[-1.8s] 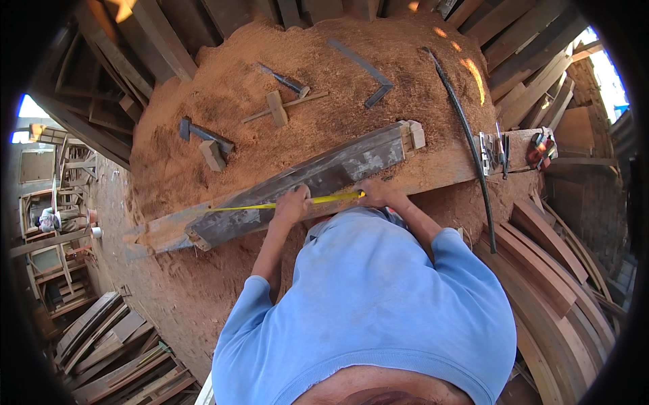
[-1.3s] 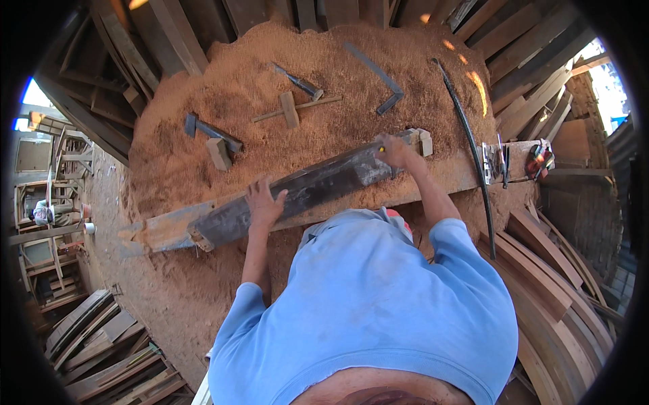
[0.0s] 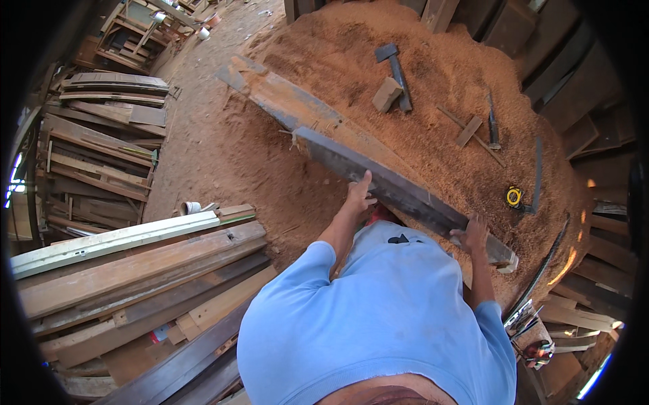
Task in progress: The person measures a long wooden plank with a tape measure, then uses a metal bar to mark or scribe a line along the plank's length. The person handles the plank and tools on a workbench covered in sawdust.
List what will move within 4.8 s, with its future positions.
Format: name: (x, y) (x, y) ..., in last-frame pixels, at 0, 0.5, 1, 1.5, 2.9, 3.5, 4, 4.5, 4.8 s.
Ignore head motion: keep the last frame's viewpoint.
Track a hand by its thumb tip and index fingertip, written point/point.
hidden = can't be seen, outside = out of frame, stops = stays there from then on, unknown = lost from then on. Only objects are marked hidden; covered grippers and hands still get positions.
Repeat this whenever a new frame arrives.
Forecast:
long wooden plank: (406, 194) (398, 208) (392, 212) (401, 202) (403, 197) (400, 202) (396, 201) (394, 197) (396, 195)
long rebar crowbar: (537, 275) (537, 275) (537, 275) (537, 275) (537, 275) (562, 296) (556, 279) (564, 281) (581, 273)
left hand: (369, 172)/(357, 180) (355, 171)/(349, 175) (350, 184)/(348, 179) (362, 186)/(360, 173) (377, 184)/(370, 177) (422, 246)/(430, 219) (436, 245)/(428, 220) (442, 243)/(430, 220) (442, 243)/(433, 221)
right hand: (454, 232)/(474, 215) (446, 255)/(462, 235) (442, 264)/(452, 241) (442, 260)/(459, 243) (476, 276)/(475, 276) (518, 294)/(521, 297) (520, 274)/(518, 281) (509, 278)/(508, 284) (508, 258)/(507, 268)

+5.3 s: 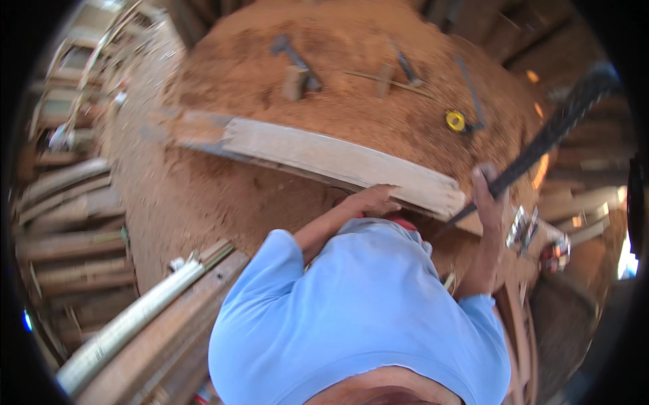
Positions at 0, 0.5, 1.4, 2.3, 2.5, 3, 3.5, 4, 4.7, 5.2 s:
long rebar crowbar: (507, 176) (549, 231) (477, 136) (332, 140) (310, 154) (274, 134) (251, 52) (297, 70) (404, 180) (465, 240)
small wooden block: (294, 83) (294, 83) (294, 83) (294, 83) (294, 83) (294, 83) (294, 83) (294, 83) (296, 85) (376, 155)
left hand: (398, 211)/(400, 188) (482, 229)/(479, 218) (457, 184)/(461, 167) (206, 170)/(214, 165) (183, 163)/(188, 161) (116, 74)/(125, 71) unknown
right hand: (477, 172)/(476, 181) (579, 164)/(557, 147) (508, 88)/(500, 81) (374, 118)/(368, 128) (363, 145)/(362, 148) (345, 157)/(337, 158) (275, 103)/(299, 89) (346, 44)/(363, 50) (459, 306)/(502, 247) (507, 363)/(542, 291)

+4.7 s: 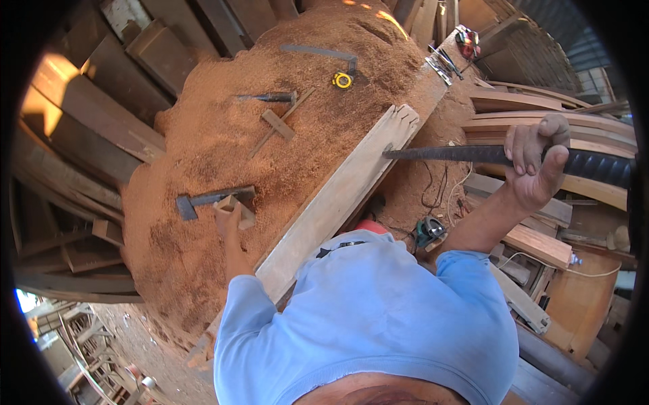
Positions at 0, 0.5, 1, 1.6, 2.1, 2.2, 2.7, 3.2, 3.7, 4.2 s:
long rebar crowbar: (497, 154) (517, 135) (541, 143) (555, 117) (550, 116) (548, 118) (539, 110) (501, 62) (470, 96) (471, 130)
small wooden block: (235, 212) (349, 166) (366, 161) (393, 138) (394, 137) (394, 137) (396, 134) stops
left hand: (239, 204)/(214, 202) (343, 175)/(329, 151) (353, 173)/(342, 143) (383, 151)/(374, 124) (383, 156)/(386, 135) (384, 159)/(387, 137) (399, 143)/(377, 126) (388, 124)/(377, 111) unknown
right hand: (566, 159)/(542, 121) (581, 142)/(555, 105) (584, 138)/(562, 128) (586, 115)/(567, 99) (575, 108)/(557, 96) (573, 108)/(554, 96) (551, 93)/(535, 88) (487, 60)/(474, 66) (402, 100)/(411, 95) (380, 129)/(394, 123)

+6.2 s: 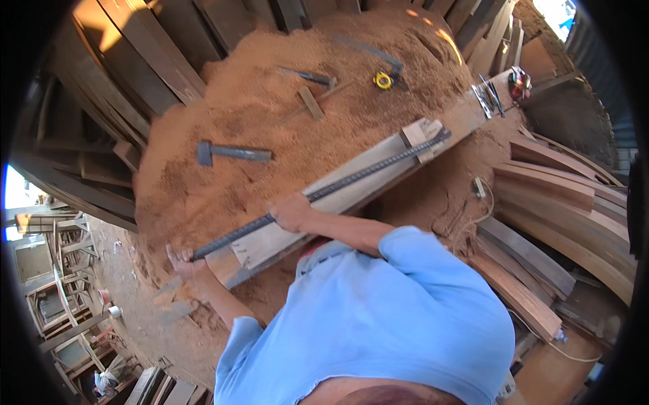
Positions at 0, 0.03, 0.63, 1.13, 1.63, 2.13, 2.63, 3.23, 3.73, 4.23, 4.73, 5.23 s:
long rebar crowbar: (319, 193) (319, 194) (316, 189) (331, 189) (335, 184) (365, 170) (372, 170) (370, 172) (365, 173) (361, 173) (348, 182) (356, 177)
rusty nail: hidden hidden hidden hidden hidden hidden (447, 144) (468, 128) (483, 109) hidden hidden hidden
left hand: (168, 256)/(165, 247) (168, 256)/(166, 247) (192, 234)/(186, 238) (279, 227)/(271, 207) (286, 220)/(278, 205) (385, 174)/(379, 158) (393, 168)/(384, 164) (390, 170)/(380, 167) (385, 172)/(377, 167) (385, 170)/(378, 164) (392, 167)/(387, 159) (346, 191)/(339, 172)
right hand: (278, 219)/(277, 217) (279, 218)/(278, 216) (284, 213)/(279, 209) (293, 217)/(289, 211) (392, 150)/(393, 145) (444, 140)/(440, 146) (446, 133)/(445, 137) (467, 128)/(466, 131) (482, 111)/(482, 113) (532, 63)/(515, 49) (598, 90)/(597, 75) (375, 163)/(370, 154)

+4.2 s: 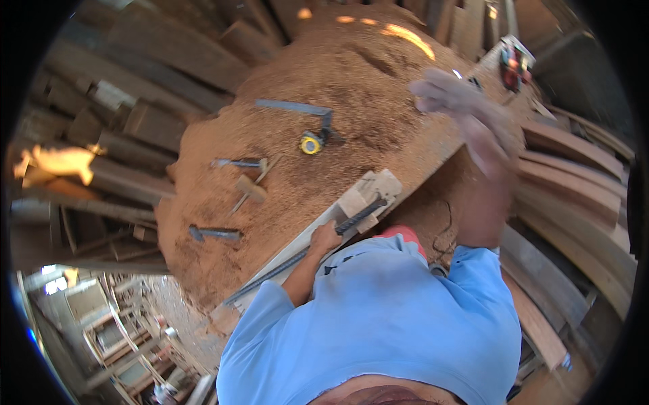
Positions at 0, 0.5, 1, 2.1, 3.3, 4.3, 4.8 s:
long rebar crowbar: (314, 244) (304, 253) (307, 252) (244, 272) (232, 285) (231, 285) (257, 265)
left hand: (338, 237)/(333, 229) (343, 234)/(340, 224) (308, 258)/(298, 243) (190, 299)/(192, 294) (137, 337)/(142, 334) (167, 315)/(164, 312) (179, 297)/(182, 300)
right hand: (464, 126)/(435, 90) outside (312, 247)/(309, 236) (269, 264)/(272, 255) (276, 256)/(278, 248) (246, 280)/(244, 270) (250, 270)/(248, 263)

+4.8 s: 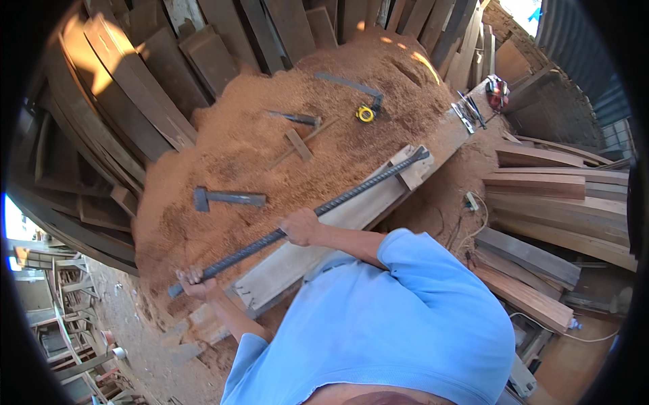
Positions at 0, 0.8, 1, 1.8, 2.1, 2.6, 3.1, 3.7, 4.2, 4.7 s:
long rebar crowbar: (302, 220) (318, 219) (318, 220) (332, 199) (335, 199) (350, 192) stops
rusty nail: hidden hidden hidden hidden hidden (413, 154) (414, 152) (433, 129) (445, 140) (470, 129)
left hand: (172, 264)/(176, 268) (207, 265)/(210, 269) (214, 274)/(217, 278) (300, 232)/(292, 217) (307, 223)/(296, 211) (376, 190)/(368, 176) (370, 189)/(365, 183) (369, 187)/(366, 184) (368, 190)/(363, 187) (367, 191)/(360, 187)
right hand: (287, 229)/(285, 221) (299, 241)/(302, 233) (298, 241)/(303, 230) (326, 221)/(327, 211) (399, 188)/(401, 187) (417, 162)/(414, 151) (422, 156)/(420, 154) (434, 129)/(431, 131) (444, 139)/(444, 144) (470, 133)/(469, 131)

